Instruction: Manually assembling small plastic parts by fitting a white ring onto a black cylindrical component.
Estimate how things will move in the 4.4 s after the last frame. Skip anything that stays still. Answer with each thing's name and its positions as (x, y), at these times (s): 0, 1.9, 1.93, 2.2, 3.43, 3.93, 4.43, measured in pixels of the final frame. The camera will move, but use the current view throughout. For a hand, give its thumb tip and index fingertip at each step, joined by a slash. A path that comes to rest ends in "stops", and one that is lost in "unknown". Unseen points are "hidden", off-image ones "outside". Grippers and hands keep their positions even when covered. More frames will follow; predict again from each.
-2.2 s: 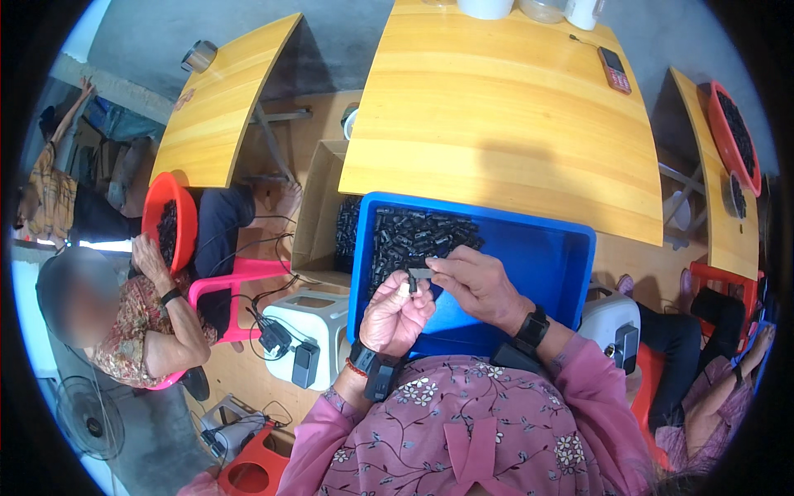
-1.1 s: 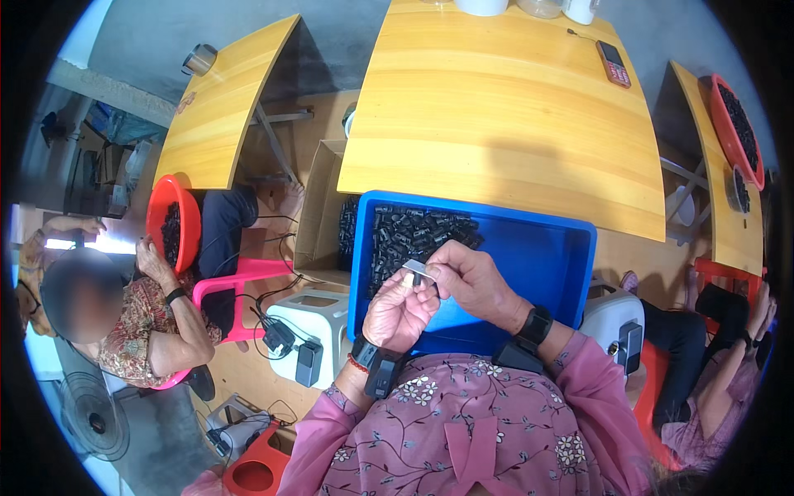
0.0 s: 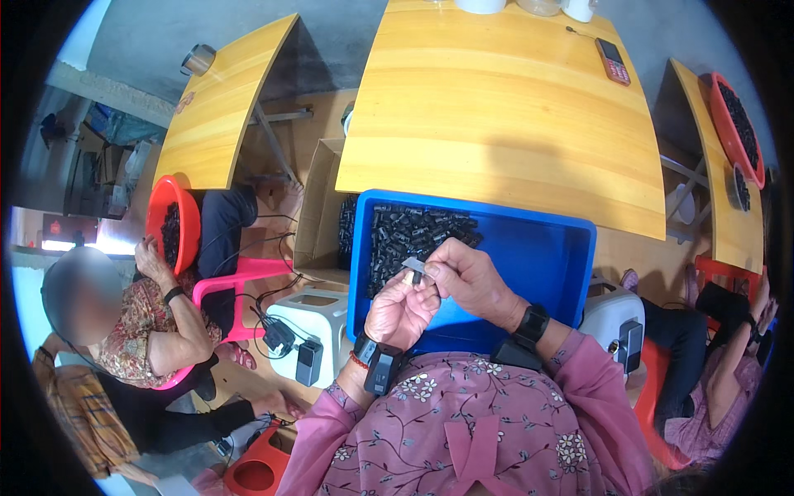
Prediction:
pink-handled utility knife: (418, 265) (425, 266) (425, 267) (421, 267) (423, 265) (422, 266) (434, 248)

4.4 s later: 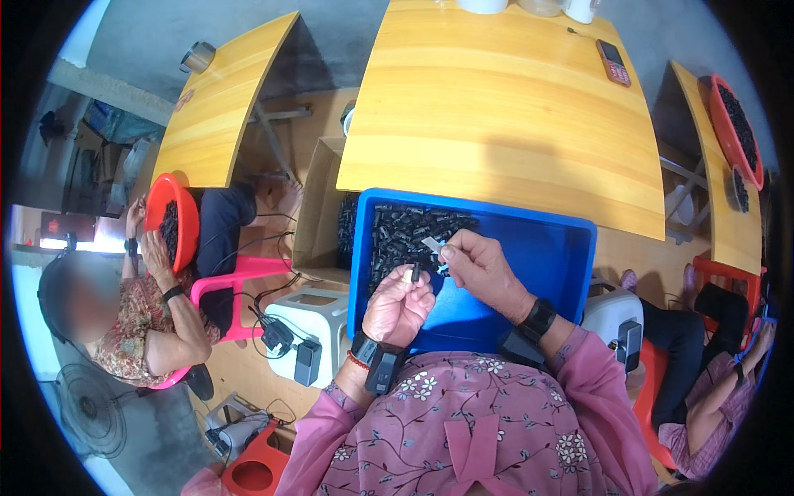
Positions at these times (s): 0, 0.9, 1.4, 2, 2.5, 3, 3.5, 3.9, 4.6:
pink-handled utility knife: (435, 247) (446, 268) (447, 265) (450, 261) (454, 250) (451, 253) (452, 250) (451, 251) (448, 257)
small black plastic part: (416, 273) (299, 234) hidden hidden hidden hidden hidden hidden hidden
left hand: (408, 274)/(413, 269) (296, 243)/(298, 236) (326, 249)/(320, 235) (413, 274)/(415, 266) (419, 269)/(427, 263) (425, 273)/(430, 270) (427, 276)/(434, 270) (422, 275)/(427, 270) (422, 278)/(425, 271)
right hand: (444, 255)/(448, 266) (460, 278)/(461, 271) (457, 273)/(458, 266) (446, 275)/(454, 266) (443, 265)/(449, 265) (442, 269)/(439, 261) (442, 268)/(437, 263) (442, 267)/(441, 266) (439, 277)/(438, 272)

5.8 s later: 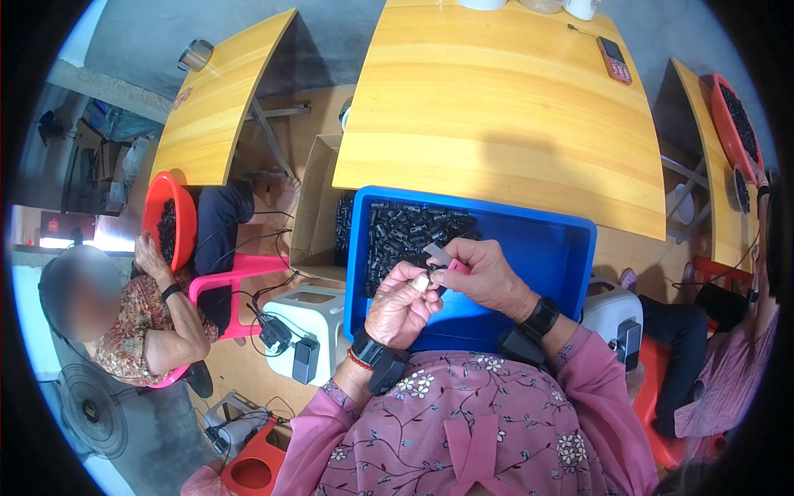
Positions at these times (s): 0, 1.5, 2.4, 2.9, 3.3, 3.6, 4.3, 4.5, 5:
pink-handled utility knife: (444, 258) (429, 265) (424, 264) (423, 268) (425, 261) (425, 264) (428, 257) (423, 264) (422, 265)

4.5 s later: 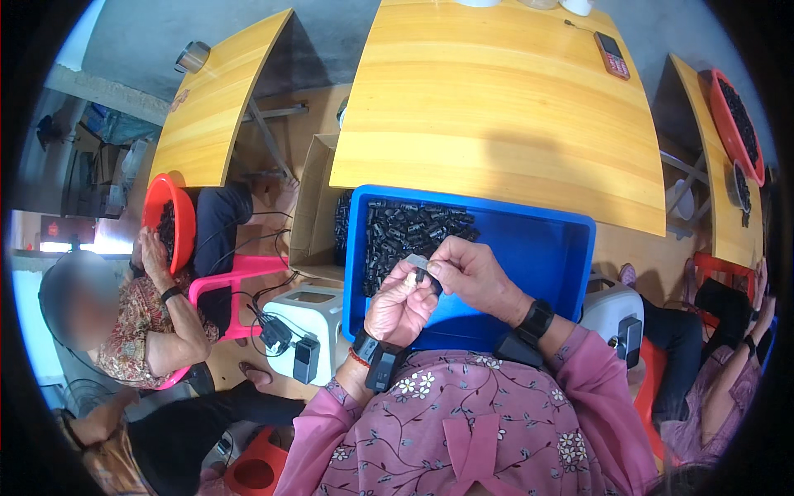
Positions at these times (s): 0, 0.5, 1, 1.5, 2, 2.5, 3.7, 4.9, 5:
pink-handled utility knife: (422, 263) (420, 264) (436, 246) (435, 261) (434, 263) (467, 233) (456, 246) (450, 252) (449, 254)
small black plastic part: (419, 274) (419, 274) (420, 271) (423, 277) (425, 281) (309, 249) hidden hidden hidden
left hand: (409, 274)/(415, 265) (409, 273)/(412, 266) (411, 275)/(416, 262) (413, 276)/(416, 273) (415, 276)/(417, 276) (301, 256)/(300, 247) (415, 269)/(427, 263) (418, 272)/(421, 272) (419, 274)/(422, 272)
right hand: (433, 267)/(436, 273) (433, 269)/(436, 274) (441, 260)/(442, 261) (430, 276)/(438, 273) (434, 282)/(433, 274) (470, 243)/(478, 243) (445, 268)/(449, 269) stops

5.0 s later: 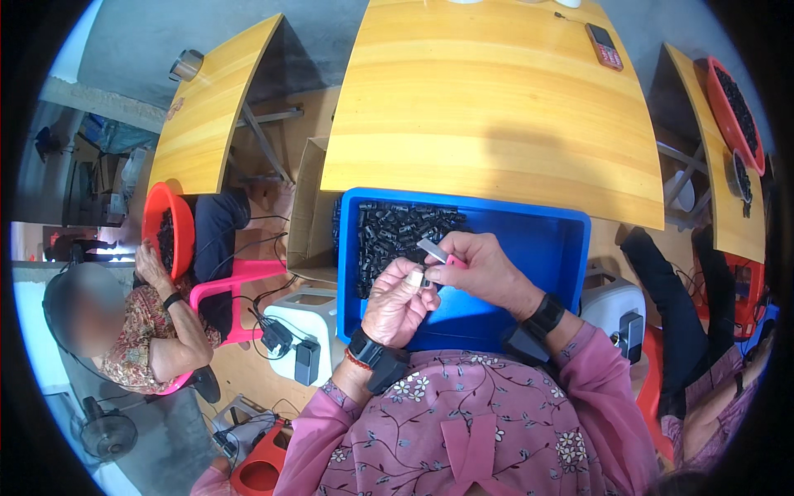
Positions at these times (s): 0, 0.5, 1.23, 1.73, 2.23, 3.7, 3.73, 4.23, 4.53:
pink-handled utility knife: (440, 254) (441, 253) (423, 266) (421, 266) (424, 265) (423, 258) (423, 258) (434, 258) (435, 254)

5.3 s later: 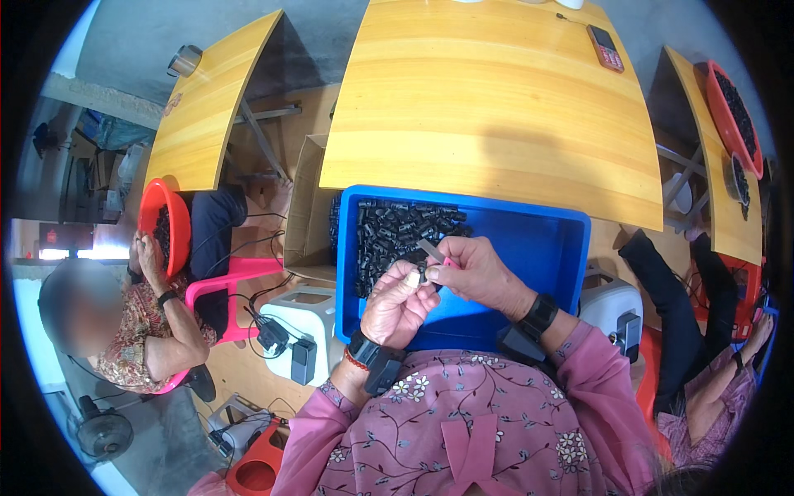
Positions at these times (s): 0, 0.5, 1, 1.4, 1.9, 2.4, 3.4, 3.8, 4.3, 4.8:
pink-handled utility knife: (437, 254) (421, 261) (418, 265) (415, 273) (417, 262) (421, 260) (436, 254) (437, 253) (426, 254) (420, 265)

